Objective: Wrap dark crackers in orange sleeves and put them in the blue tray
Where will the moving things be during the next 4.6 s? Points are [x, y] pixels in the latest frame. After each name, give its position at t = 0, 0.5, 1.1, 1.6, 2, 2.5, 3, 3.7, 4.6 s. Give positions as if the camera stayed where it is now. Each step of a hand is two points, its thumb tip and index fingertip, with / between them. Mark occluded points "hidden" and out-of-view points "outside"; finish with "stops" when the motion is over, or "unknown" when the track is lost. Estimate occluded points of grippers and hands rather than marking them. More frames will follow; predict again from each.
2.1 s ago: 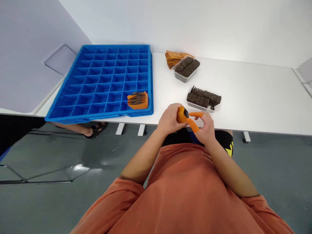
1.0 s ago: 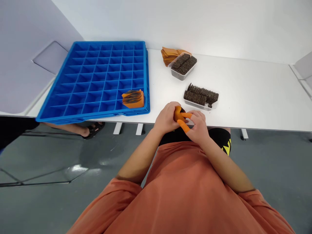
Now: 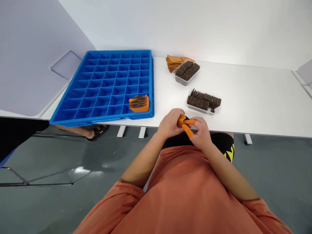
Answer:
orange paper sleeve: [181, 121] [181, 120] [180, 123] [179, 121] [180, 123] [181, 121] [182, 125] [185, 123] [187, 122]
left hand: [187, 126]/[184, 118] [188, 128]/[183, 117] [188, 128]/[183, 119] [190, 129]/[179, 118] [186, 126]/[177, 119] [188, 128]/[182, 118] [183, 120]/[182, 120] [184, 118]/[182, 122] [185, 125]/[185, 122]
right hand: [185, 126]/[184, 123] [186, 128]/[185, 122] [187, 127]/[186, 122] [186, 128]/[186, 121] [188, 127]/[185, 126] [189, 125]/[188, 126] [190, 124]/[189, 126] [193, 119]/[193, 120] [190, 122]/[192, 122]

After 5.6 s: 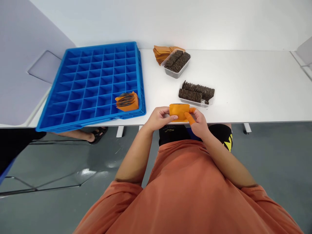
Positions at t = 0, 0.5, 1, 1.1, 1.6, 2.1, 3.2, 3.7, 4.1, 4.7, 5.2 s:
orange paper sleeve: [179, 112] [179, 112] [178, 111] [176, 110] [175, 113] [176, 113] [177, 117] [177, 119] [179, 116] stops
left hand: [178, 118]/[179, 114] [178, 116]/[177, 116] [175, 114]/[171, 116] [175, 114]/[171, 115] [180, 120]/[180, 115] [180, 121]/[176, 117] [179, 121]/[178, 117] [173, 115]/[172, 113] [175, 115]/[173, 113] [177, 123]/[176, 116] [175, 116]/[174, 112]
right hand: [185, 113]/[185, 113] [182, 115]/[182, 113] [182, 117]/[182, 115] [181, 118]/[182, 116] [182, 119]/[183, 119] [181, 120]/[182, 120] [179, 119]/[184, 121] [179, 119]/[183, 121] [182, 116]/[183, 117] [184, 114]/[181, 114] [184, 114]/[180, 112]

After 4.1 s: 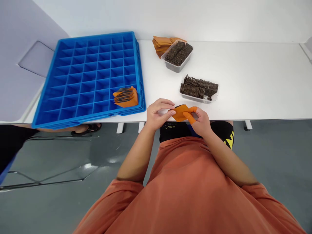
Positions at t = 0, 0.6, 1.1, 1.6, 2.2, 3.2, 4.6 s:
orange paper sleeve: [181, 113] [181, 113] [182, 112] [182, 114] [68, 54] [126, 92] [127, 95]
left hand: [176, 112]/[175, 110] [179, 120]/[177, 113] [177, 113]/[175, 109] [178, 113]/[177, 112] [69, 65]/[59, 64] [139, 110]/[135, 93] [139, 112]/[127, 106]
right hand: [183, 113]/[184, 114] [186, 111]/[182, 110] [186, 111]/[182, 109] [184, 112]/[180, 110] [194, 111]/[187, 109] [184, 117]/[180, 114] [183, 116]/[180, 114]

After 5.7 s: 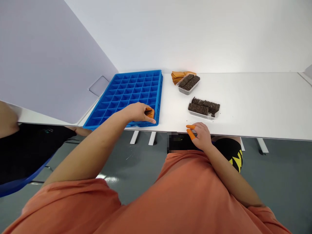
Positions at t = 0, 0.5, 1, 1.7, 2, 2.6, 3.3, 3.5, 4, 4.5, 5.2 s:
orange paper sleeve: [150, 110] [150, 110] [146, 107] [151, 112] [150, 112] [143, 107] [140, 104] [139, 103] [159, 126] [183, 131] [187, 131]
left hand: [156, 123]/[146, 117] [156, 123]/[148, 115] [150, 109]/[148, 112] [159, 121]/[147, 118] [159, 121]/[147, 117] [147, 109]/[146, 109] unknown
right hand: [188, 130]/[186, 127] [188, 130]/[186, 127] [188, 130]/[186, 127] [188, 131]/[186, 128] [188, 132]/[186, 129] [188, 132]/[185, 129] [188, 132]/[185, 128] [188, 132]/[186, 128] [185, 134]/[182, 128] [187, 134]/[187, 138] [191, 136]/[192, 138]

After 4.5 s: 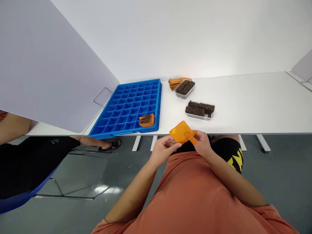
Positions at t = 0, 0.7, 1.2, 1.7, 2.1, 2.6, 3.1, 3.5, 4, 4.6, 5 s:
orange paper sleeve: [181, 133] [185, 132] [185, 132] [187, 134] [187, 134] [187, 138] [183, 139] [181, 137] [172, 135] [147, 113] [146, 115]
left hand: [182, 144]/[179, 139] [182, 140]/[180, 145] [181, 136]/[178, 141] [181, 134]/[182, 133] [181, 134]/[182, 135] [181, 141]/[186, 138] [177, 138]/[177, 143] [178, 136]/[176, 141] [164, 132]/[163, 139] [148, 113]/[149, 113] [152, 124]/[152, 117]
right hand: [185, 135]/[185, 139] [189, 136]/[190, 138] [188, 137]/[188, 136] [188, 137]/[188, 137] [188, 138]/[189, 137] [187, 141]/[189, 141] [185, 143]/[186, 140] [186, 141]/[186, 140] [188, 137]/[185, 135] [188, 137]/[185, 133] [171, 135]/[169, 128]

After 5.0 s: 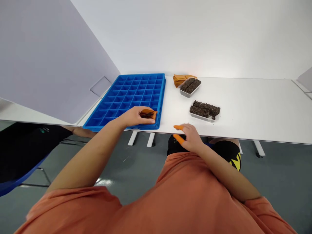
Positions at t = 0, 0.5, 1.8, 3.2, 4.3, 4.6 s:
orange paper sleeve: [148, 111] [145, 117] [145, 116] [147, 120] [151, 117] [152, 115]
left hand: [154, 121]/[154, 113] [151, 130]/[149, 121] [154, 121]/[152, 119] [155, 128]/[146, 123] [159, 128]/[156, 108] [161, 123]/[157, 102]
right hand: [173, 135]/[171, 126] [152, 135]/[151, 114] [153, 134]/[152, 115] [153, 134]/[152, 114] [155, 133]/[155, 113] [159, 131]/[158, 112]

